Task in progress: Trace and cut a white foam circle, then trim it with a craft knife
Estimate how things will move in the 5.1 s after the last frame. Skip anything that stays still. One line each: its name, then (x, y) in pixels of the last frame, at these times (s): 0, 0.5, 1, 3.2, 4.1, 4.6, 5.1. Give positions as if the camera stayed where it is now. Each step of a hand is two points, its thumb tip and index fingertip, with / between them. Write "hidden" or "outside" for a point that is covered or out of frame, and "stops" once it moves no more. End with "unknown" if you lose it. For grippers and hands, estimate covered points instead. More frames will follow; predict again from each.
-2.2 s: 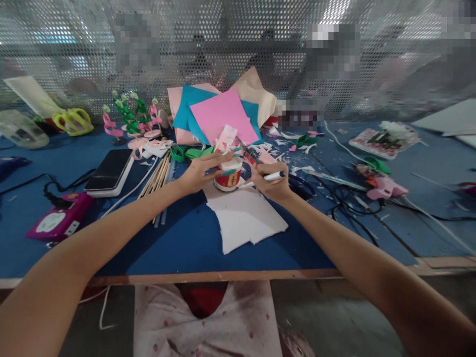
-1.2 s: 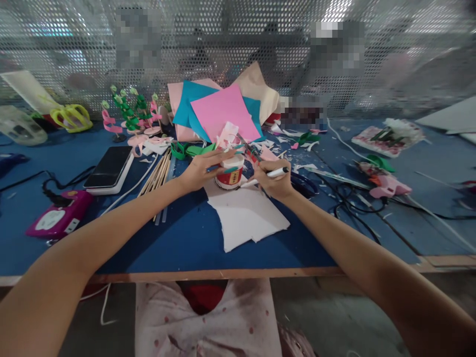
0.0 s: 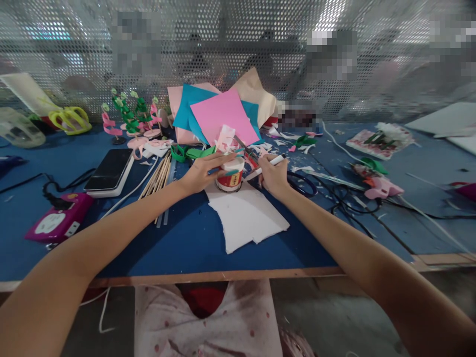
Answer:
white marker pen with black end: (265, 168) (262, 166) (261, 163) hidden (263, 168) (266, 183) (262, 199)

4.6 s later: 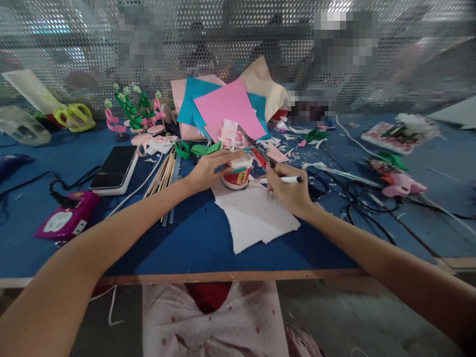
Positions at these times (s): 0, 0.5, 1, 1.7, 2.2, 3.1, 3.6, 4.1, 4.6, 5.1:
white marker pen with black end: (277, 180) (272, 198) (262, 209) (244, 214) (249, 214) (257, 207) (262, 203) (274, 191) (277, 182) (292, 156)
right hand: (264, 168)/(278, 187) (257, 190)/(273, 204) (250, 197)/(259, 212) (234, 203)/(240, 213) (238, 201)/(244, 213) unknown

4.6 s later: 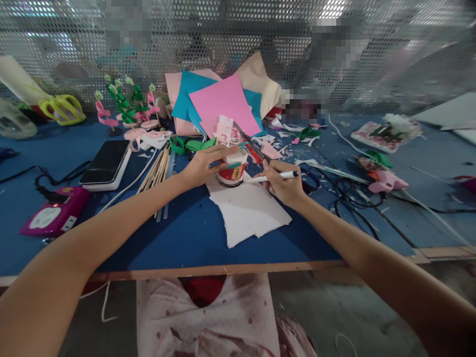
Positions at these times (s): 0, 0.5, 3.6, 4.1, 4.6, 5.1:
white marker pen with black end: (271, 178) (285, 152) hidden hidden (208, 137) (217, 133)
left hand: (229, 164)/(242, 148) (227, 164)/(244, 148) (231, 161)/(241, 160) (231, 161)/(240, 162) (231, 161)/(238, 163) (231, 166)/(242, 159)
right hand: (259, 165)/(273, 184) (274, 140)/(282, 153) unknown

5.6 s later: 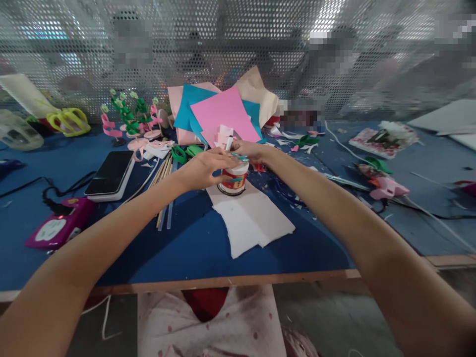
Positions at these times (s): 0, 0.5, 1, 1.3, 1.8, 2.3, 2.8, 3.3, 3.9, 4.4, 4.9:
white marker pen with black end: (229, 144) (240, 148) (252, 152) (257, 158) (263, 164) (267, 170) (271, 178) (270, 186) (266, 190) (243, 194) (238, 198)

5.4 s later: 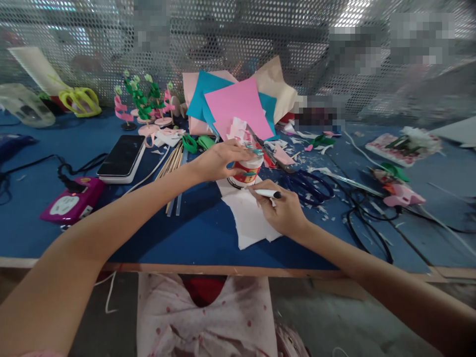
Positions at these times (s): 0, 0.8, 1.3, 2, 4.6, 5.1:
white marker pen with black end: (263, 192) (244, 183) (242, 184) (317, 152) hidden (256, 138)
right hand: (255, 191)/(247, 194) (238, 183)/(233, 185) (237, 185)/(233, 188) (307, 146)/(306, 159) unknown

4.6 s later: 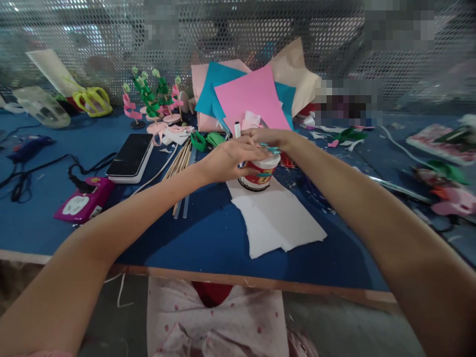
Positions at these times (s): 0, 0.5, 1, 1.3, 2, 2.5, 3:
white marker pen with black end: hidden (271, 134) (294, 139) (310, 142) (307, 145) (302, 145) (296, 159)
small red and white glue jar: (258, 171) (260, 169) (265, 169) (266, 170) (233, 143) (216, 129) (219, 128)

